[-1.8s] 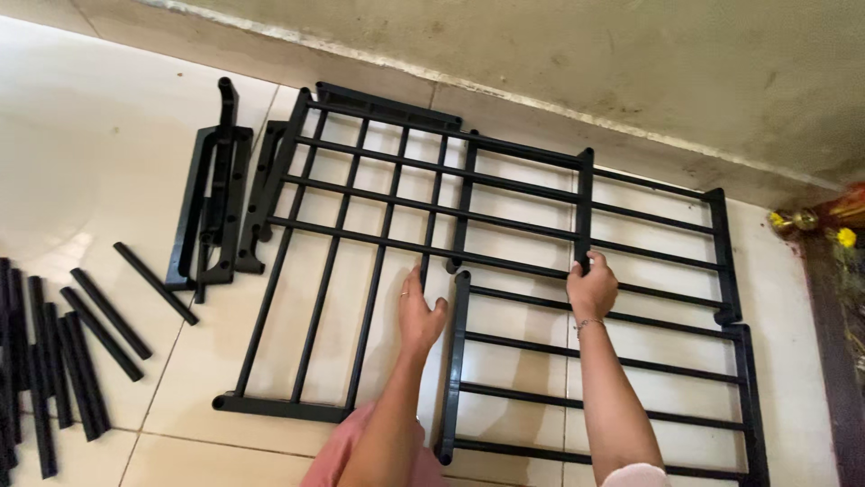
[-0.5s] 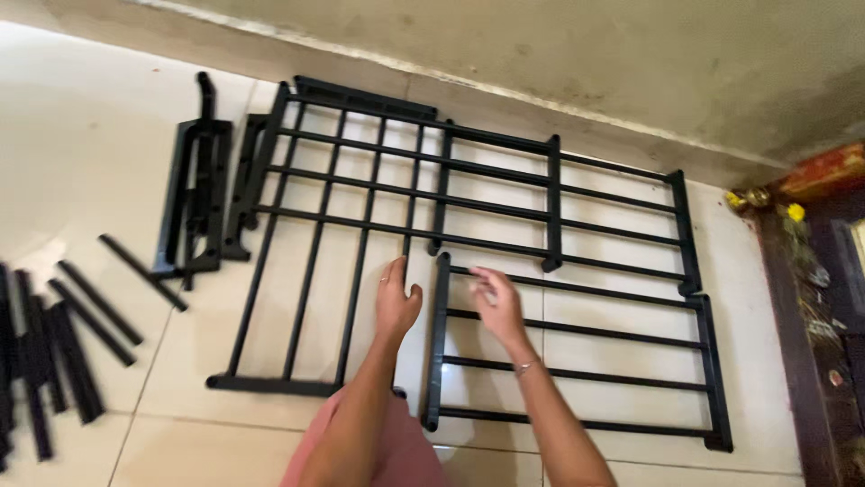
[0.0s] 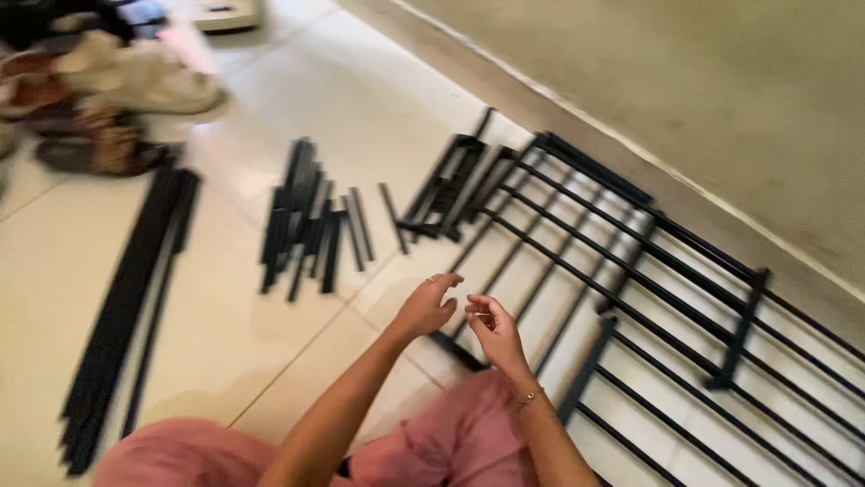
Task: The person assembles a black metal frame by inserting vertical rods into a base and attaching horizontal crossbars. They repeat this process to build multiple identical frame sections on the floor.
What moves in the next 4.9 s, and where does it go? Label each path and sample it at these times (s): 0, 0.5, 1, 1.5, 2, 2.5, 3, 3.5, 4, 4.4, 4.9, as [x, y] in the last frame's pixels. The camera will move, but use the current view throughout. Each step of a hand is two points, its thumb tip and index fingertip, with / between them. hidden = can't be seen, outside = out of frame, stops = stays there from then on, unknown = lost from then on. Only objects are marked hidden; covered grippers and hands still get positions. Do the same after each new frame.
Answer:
black plastic end bracket with holes: [457, 183] [457, 183] [457, 183] [457, 183] [479, 182] [489, 145] [311, 274] [336, 345] [334, 324] stops
long black rod: [157, 311] [157, 311] [157, 311] [157, 311] [157, 311] [157, 311] [157, 311] [157, 311] [157, 311] [168, 314] [44, 244]
left hand: [453, 302]/[459, 280] [208, 314]/[199, 297] [296, 330]/[290, 303] [310, 328]/[310, 305] [309, 328]/[309, 308] [309, 331]/[310, 309] [276, 298]/[257, 262] [274, 353]/[261, 331] [256, 319]/[260, 313] [197, 340]/[187, 336] [186, 307]/[178, 286]
right hand: [468, 315]/[468, 299] [324, 338]/[321, 330] [369, 293]/[369, 288] [458, 258]/[467, 235] [469, 235]/[475, 220] [503, 193]/[492, 180] [408, 313]/[385, 316] [419, 325]/[400, 332] [400, 314]/[373, 307] [341, 396]/[323, 379] [282, 407]/[279, 377]

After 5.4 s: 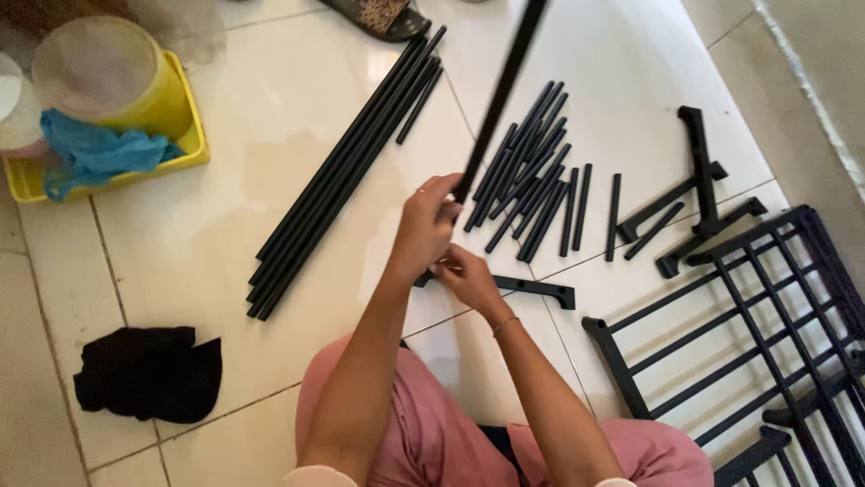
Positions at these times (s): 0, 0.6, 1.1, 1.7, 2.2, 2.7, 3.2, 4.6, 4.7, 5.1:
long black rod: [489, 122] [554, 135] [599, 182] [590, 157] [591, 168] [571, 190] [557, 215] [538, 159] [528, 157] [519, 150]
long black rod: hidden hidden hidden [349, 178] [349, 178] [349, 178] [349, 178] [409, 287] [457, 325] [595, 338]
left hand: [452, 211]/[463, 178] [455, 230]/[478, 204] [481, 251]/[492, 233] [461, 251]/[471, 241] [461, 253]/[470, 239] [478, 253]/[487, 235] [482, 256]/[493, 239] [473, 248]/[474, 237] stops
right hand: [437, 267]/[436, 255] [445, 267]/[444, 262] [437, 271]/[439, 258] [435, 273]/[441, 263] [435, 269]/[441, 256] [397, 287]/[405, 266] [308, 237]/[338, 222] [504, 333]/[508, 323] [553, 339]/[558, 336] [725, 325]/[728, 335]

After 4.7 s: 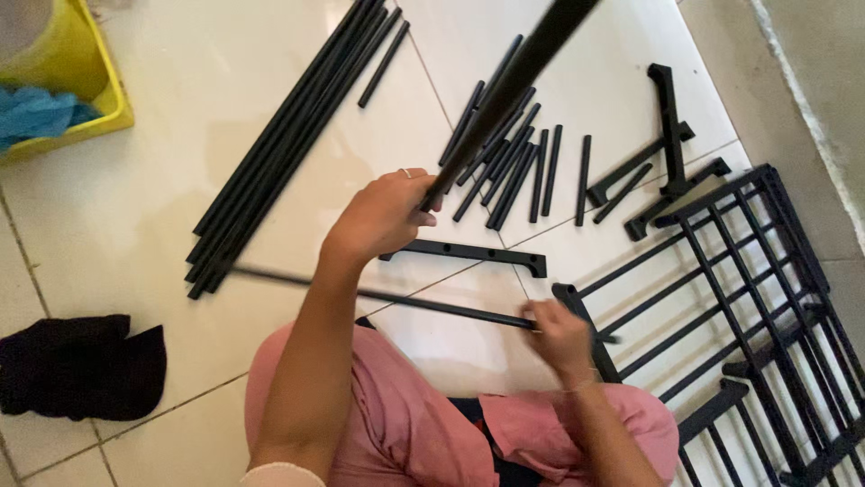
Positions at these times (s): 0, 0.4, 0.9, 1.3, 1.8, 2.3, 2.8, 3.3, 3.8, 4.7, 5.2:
long black rod: [489, 115] [474, 105] [483, 100] [482, 100] [459, 100] [459, 102] [474, 101] [237, 96] [167, 62] [277, 31] [256, 61]
long black rod: [419, 303] [569, 312] [679, 384] [723, 311] [752, 229] [749, 207] [748, 205] [634, 105] [525, 51] stops
long black rod: hidden hidden hidden hidden hidden hidden hidden hidden [266, 140] [273, 136] [368, 49]
left hand: [431, 221]/[431, 209] [427, 219]/[429, 211] [427, 221]/[427, 211] [428, 220]/[427, 211] [423, 218]/[425, 211] [430, 227]/[427, 218] [432, 222]/[433, 215] [309, 205]/[305, 198] [275, 205]/[262, 201] [286, 209]/[280, 199] [288, 207]/[279, 202]
right hand: [522, 314]/[527, 311] [696, 295]/[698, 304] [635, 255]/[629, 257] [584, 251]/[565, 264] [561, 235]/[554, 254] [553, 235]/[550, 252] [542, 254]/[562, 233] [464, 232]/[468, 222] [443, 205]/[459, 191] [290, 142]/[299, 151] [352, 156]/[356, 147]

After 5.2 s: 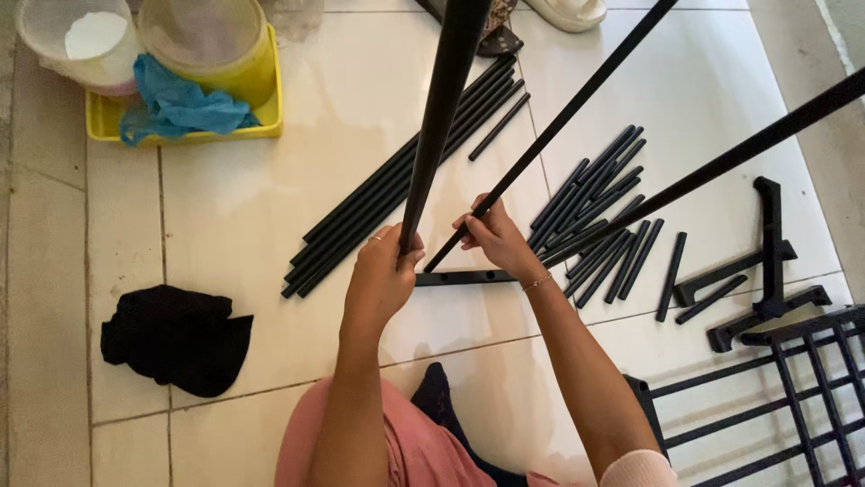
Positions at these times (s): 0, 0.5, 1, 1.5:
long black rod: [435, 129] [440, 138] [432, 145] [425, 145]
long black rod: [541, 142] [538, 145] [600, 158] [661, 164]
right hand: [470, 214]/[475, 207] [487, 221]/[494, 210] [517, 236]/[525, 226] [515, 261]/[520, 245]

